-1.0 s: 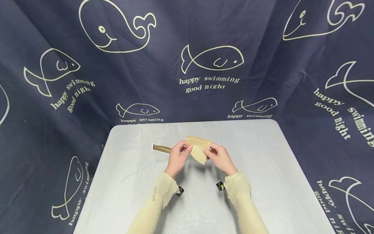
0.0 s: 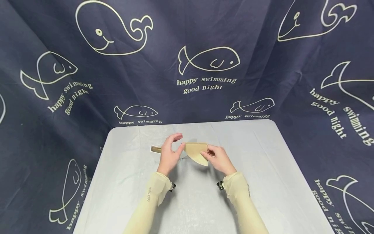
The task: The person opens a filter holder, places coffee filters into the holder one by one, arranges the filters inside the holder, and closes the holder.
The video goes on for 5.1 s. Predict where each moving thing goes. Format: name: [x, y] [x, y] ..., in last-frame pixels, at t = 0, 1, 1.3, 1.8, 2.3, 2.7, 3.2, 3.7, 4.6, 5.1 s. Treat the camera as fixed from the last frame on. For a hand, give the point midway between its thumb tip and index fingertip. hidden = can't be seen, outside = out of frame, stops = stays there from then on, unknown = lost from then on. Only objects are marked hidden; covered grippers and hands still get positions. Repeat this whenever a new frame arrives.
brown paper coffee filter: [197, 153] [193, 152] [193, 155] [189, 150] [190, 152] [191, 157] [189, 152] [190, 157] [188, 153] [183, 146]
left hand: [187, 139] [187, 143] [191, 149] [186, 147] [187, 145] [189, 152] [184, 146] [185, 145] [186, 151] [153, 142]
right hand: [207, 155] [203, 155] [200, 157] [208, 151] [198, 153] [197, 158] [205, 150] [199, 158] [199, 151] [192, 144]

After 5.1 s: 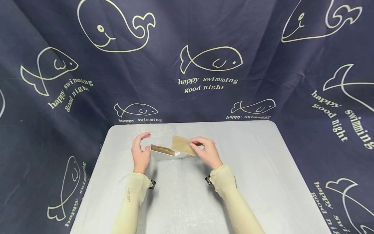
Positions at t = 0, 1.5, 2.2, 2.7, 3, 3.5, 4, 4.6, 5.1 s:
white filter holder with clear hinged lid: [165, 153] [158, 150] [159, 151] [164, 152] [164, 152] [163, 152] [160, 152] [158, 149] [161, 150]
left hand: [153, 140] [158, 148] [158, 150] [158, 149] stops
right hand: [193, 144] [170, 153] [172, 151] [200, 135] [197, 147] [188, 147] [173, 146] [165, 148] [171, 150]

